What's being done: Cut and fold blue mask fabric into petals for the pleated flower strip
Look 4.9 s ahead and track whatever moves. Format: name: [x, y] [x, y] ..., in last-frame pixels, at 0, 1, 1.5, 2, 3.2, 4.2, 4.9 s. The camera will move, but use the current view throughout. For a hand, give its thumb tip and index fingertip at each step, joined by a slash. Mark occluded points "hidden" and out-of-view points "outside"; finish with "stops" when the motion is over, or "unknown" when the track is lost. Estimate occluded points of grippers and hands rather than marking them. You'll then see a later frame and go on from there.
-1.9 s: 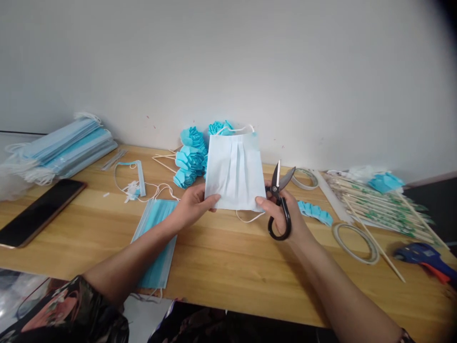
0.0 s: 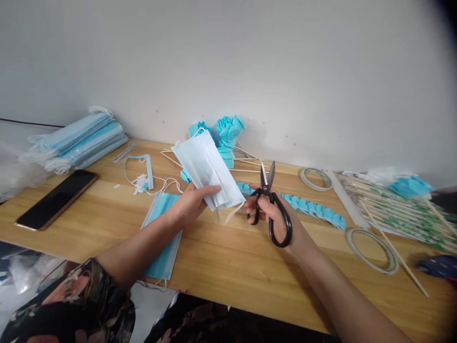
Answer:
black-handled scissors: [268, 201] [257, 218] [257, 217] stops
left hand: [222, 187]/[221, 172] [218, 178]/[218, 166] [225, 188]/[226, 173] stops
right hand: [258, 198]/[251, 188] [247, 214]/[231, 212] [248, 212]/[233, 208] [248, 212]/[233, 207] [249, 212]/[233, 207] [246, 210]/[238, 219] [244, 211]/[235, 210]

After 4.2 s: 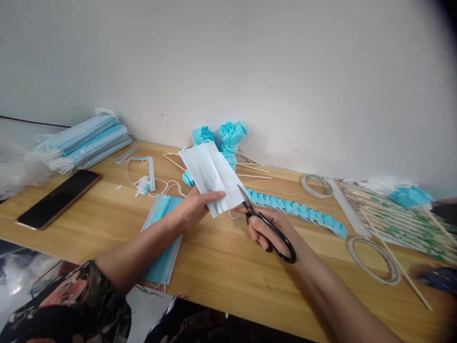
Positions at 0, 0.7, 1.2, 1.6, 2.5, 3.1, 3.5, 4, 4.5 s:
left hand: [226, 193]/[227, 179] [225, 192]/[227, 178] [223, 183]/[226, 178] [228, 190]/[226, 180] [234, 198]/[229, 189] [234, 199]/[229, 190] [234, 198]/[229, 190] [234, 198]/[229, 189] [228, 191]/[224, 182]
right hand: [248, 216]/[239, 224] [245, 216]/[236, 215] [239, 224]/[233, 215] [240, 226]/[232, 217] [239, 226]/[242, 231] [237, 226]/[239, 230] [238, 226]/[235, 228] [239, 225]/[234, 224] [239, 226]/[238, 226]

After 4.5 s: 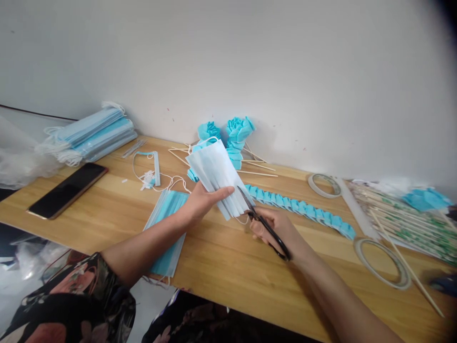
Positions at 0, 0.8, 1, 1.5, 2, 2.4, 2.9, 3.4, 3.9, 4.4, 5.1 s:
pale blue face mask: [221, 178] [226, 185] [226, 185] [226, 186] [226, 186] [225, 186] [224, 186] [228, 191] [226, 189] [227, 191] [230, 196]
left hand: [234, 187]/[230, 178] [240, 194]/[234, 186] [239, 194]/[235, 186] [239, 193]/[235, 186] [238, 193]/[235, 186] [239, 193]/[235, 185] [233, 185]/[229, 181] [237, 190]/[233, 186] [235, 188]/[230, 184] [237, 190]/[232, 186] [240, 196]/[235, 188]
right hand: [245, 223]/[243, 223] [244, 223]/[247, 225] [243, 223]/[249, 227] [244, 223]/[247, 227] [243, 222]/[245, 226] [244, 220]/[243, 225] [243, 225]/[248, 228] [241, 229]/[245, 228] [252, 229]/[245, 232] [249, 233]/[237, 222] [249, 222]/[255, 233]

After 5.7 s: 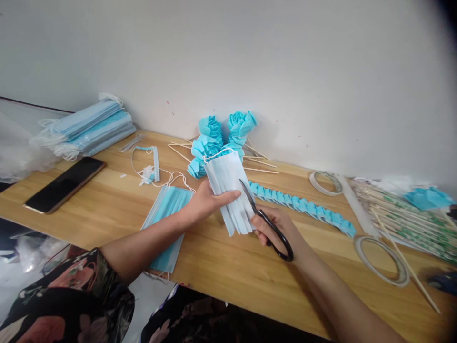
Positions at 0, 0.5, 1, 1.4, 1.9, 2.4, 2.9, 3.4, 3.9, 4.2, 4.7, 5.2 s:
pale blue face mask: [231, 192] [232, 194] [231, 194] [228, 192] [230, 196] [236, 205] [232, 198] [237, 204] [237, 204] [237, 204] [236, 203] [233, 204]
left hand: [241, 191]/[237, 184] [241, 191]/[238, 186] [241, 191]/[238, 186] [234, 182]/[233, 179] [237, 185]/[234, 181] [243, 195]/[240, 188] [235, 185]/[237, 186] stops
right hand: [250, 217]/[255, 228] [250, 215]/[257, 229] [249, 215]/[252, 226] [247, 217]/[253, 228] [250, 221]/[248, 225] [248, 219]/[249, 224] [249, 215]/[254, 226] [252, 212]/[257, 224] [251, 212]/[257, 225] [249, 213]/[255, 225] [248, 214]/[254, 225] [254, 222]/[246, 224]

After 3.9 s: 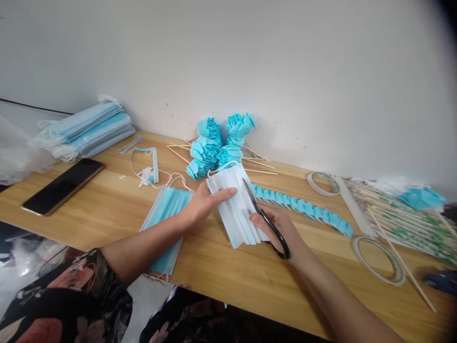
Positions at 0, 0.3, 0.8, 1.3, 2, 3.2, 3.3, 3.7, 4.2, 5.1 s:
pale blue face mask: [236, 205] [236, 205] [235, 204] [232, 204] [238, 216] [241, 217] [241, 217] [241, 217] [240, 216] [223, 190]
left hand: [236, 189]/[234, 184] [237, 189]/[234, 184] [235, 185]/[235, 183] [236, 186]/[234, 185] [244, 198]/[240, 199] [244, 200]/[240, 200] [244, 200]/[240, 199] [245, 200]/[240, 198] [245, 199]/[241, 197] [231, 176]/[225, 183]
right hand: [249, 213]/[256, 226] [247, 214]/[254, 225] [247, 214]/[253, 225] [252, 223]/[245, 224] [250, 217]/[255, 227] [249, 215]/[254, 227] [249, 215]/[254, 226] [249, 215]/[254, 227] [248, 215]/[253, 227] [254, 209]/[244, 208]

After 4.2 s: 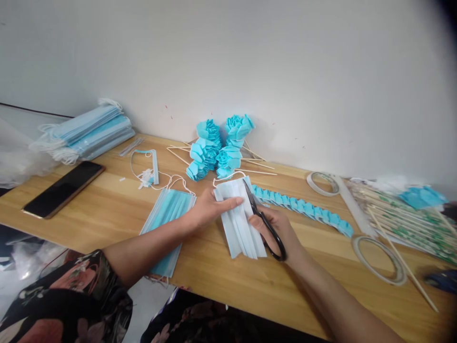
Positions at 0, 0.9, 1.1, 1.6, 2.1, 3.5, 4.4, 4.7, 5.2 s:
pale blue face mask: [239, 217] [223, 191] [224, 193] [220, 189] [217, 185] [222, 198] [222, 198] [225, 202] [225, 205]
black-handled scissors: [260, 216] [266, 210] [268, 211] [268, 217] [283, 230] [277, 224] [307, 214] [276, 231] [279, 222]
left hand: [244, 199]/[240, 198] [230, 177]/[225, 184] [236, 187]/[227, 185] [232, 182]/[225, 186] [227, 177]/[221, 179] [235, 190]/[225, 195] [235, 191]/[226, 195] [237, 194]/[227, 199] [239, 198]/[233, 202]
right hand: [248, 216]/[252, 228] [254, 210]/[244, 209] [257, 210]/[246, 213] [256, 217]/[243, 213] [270, 239]/[256, 231] [262, 226]/[252, 226] [290, 211]/[272, 214] [261, 234]/[251, 236] [261, 225]/[251, 219]

